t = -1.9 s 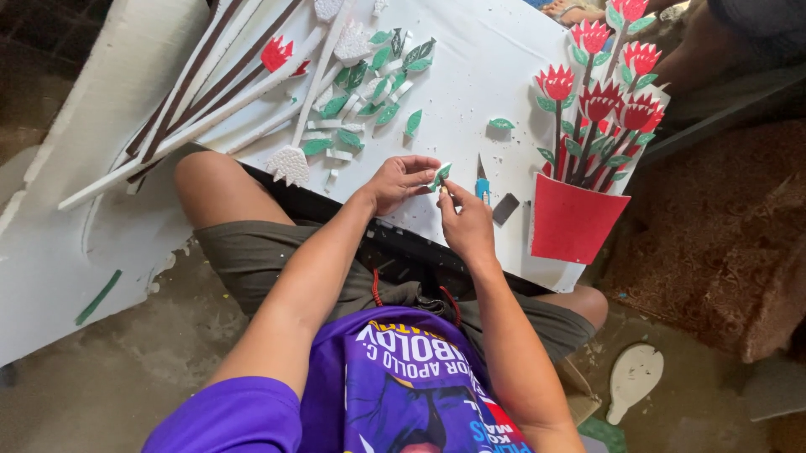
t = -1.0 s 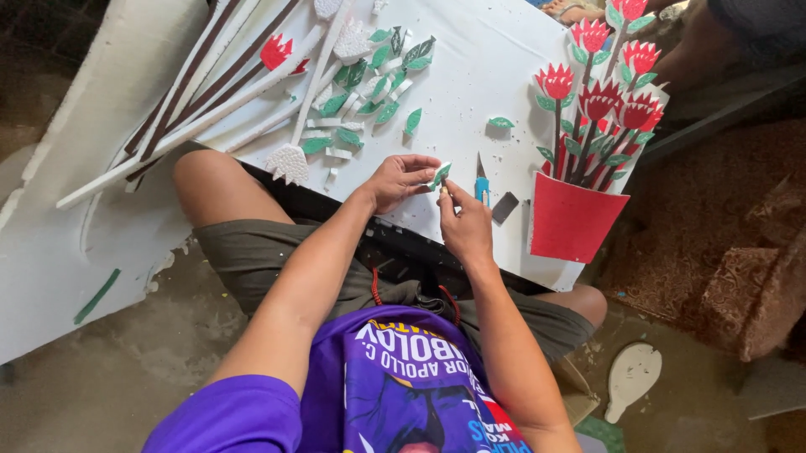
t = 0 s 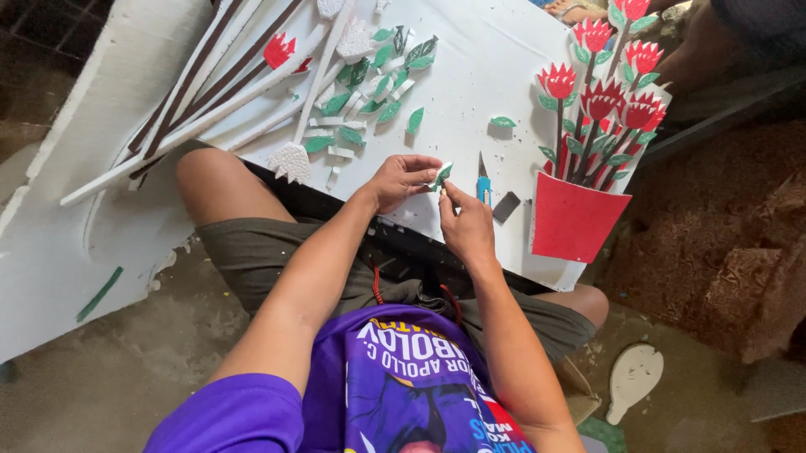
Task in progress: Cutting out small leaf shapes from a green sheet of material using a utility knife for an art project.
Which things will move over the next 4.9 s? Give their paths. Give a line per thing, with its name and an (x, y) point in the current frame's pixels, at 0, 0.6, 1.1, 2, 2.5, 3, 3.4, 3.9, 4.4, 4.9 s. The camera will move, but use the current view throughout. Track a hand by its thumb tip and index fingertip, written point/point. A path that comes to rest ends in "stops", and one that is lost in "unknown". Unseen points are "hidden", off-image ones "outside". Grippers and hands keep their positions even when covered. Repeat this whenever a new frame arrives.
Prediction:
green foam leaf: (442, 175) (439, 169) (438, 171) (439, 170) (440, 171) (441, 171) (440, 172) (439, 168) (453, 153) (480, 121)
thin wooden-handled carving tool: (443, 194) (452, 195) (449, 191) (448, 190) (447, 190) (451, 189) (449, 190) (460, 216) (453, 217) (453, 214)
left hand: (439, 174)/(440, 163) (438, 175)/(441, 157) (437, 182)/(437, 162) (440, 181)/(438, 163) (441, 182)/(439, 163) (440, 182)/(438, 164) (440, 183)/(439, 164) (441, 179)/(440, 159) (459, 157)/(454, 144) (441, 126)/(443, 111)
right hand: (443, 196)/(444, 181) (452, 192)/(450, 184) (449, 189)/(446, 180) (447, 187)/(444, 178) (445, 186)/(442, 178) (449, 186)/(447, 178) (447, 188)/(444, 180) (460, 194)/(453, 189) (448, 199)/(444, 194) (446, 198)/(442, 195)

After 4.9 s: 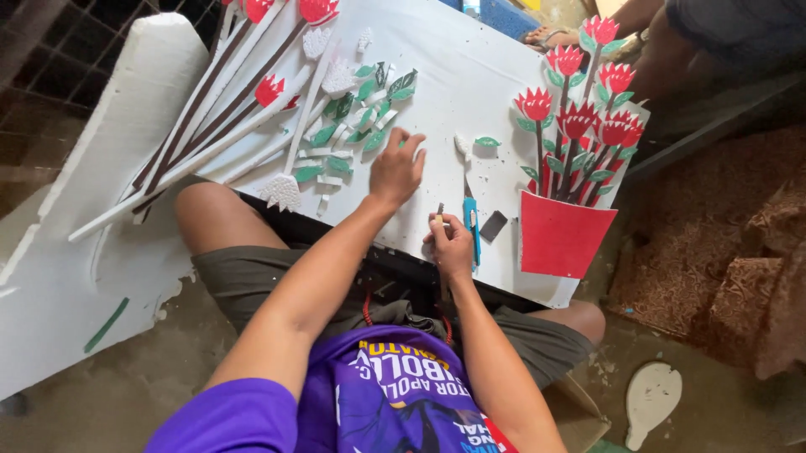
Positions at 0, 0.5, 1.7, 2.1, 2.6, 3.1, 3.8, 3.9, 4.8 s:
green foam leaf: (394, 147) (388, 146) (419, 192) stops
thin wooden-handled carving tool: (441, 235) (440, 234) (435, 228) (440, 224) (441, 221) (430, 205) (424, 203) stops
left hand: (423, 152)/(425, 139) (400, 163)/(405, 151) (422, 200)/(421, 179) (418, 199)/(418, 186) stops
right hand: (434, 220)/(429, 217) (438, 223)/(430, 216) (419, 206)/(426, 191) (423, 200)/(430, 186) (427, 200)/(433, 184) (431, 205)/(429, 193) (425, 205)/(424, 193) stops

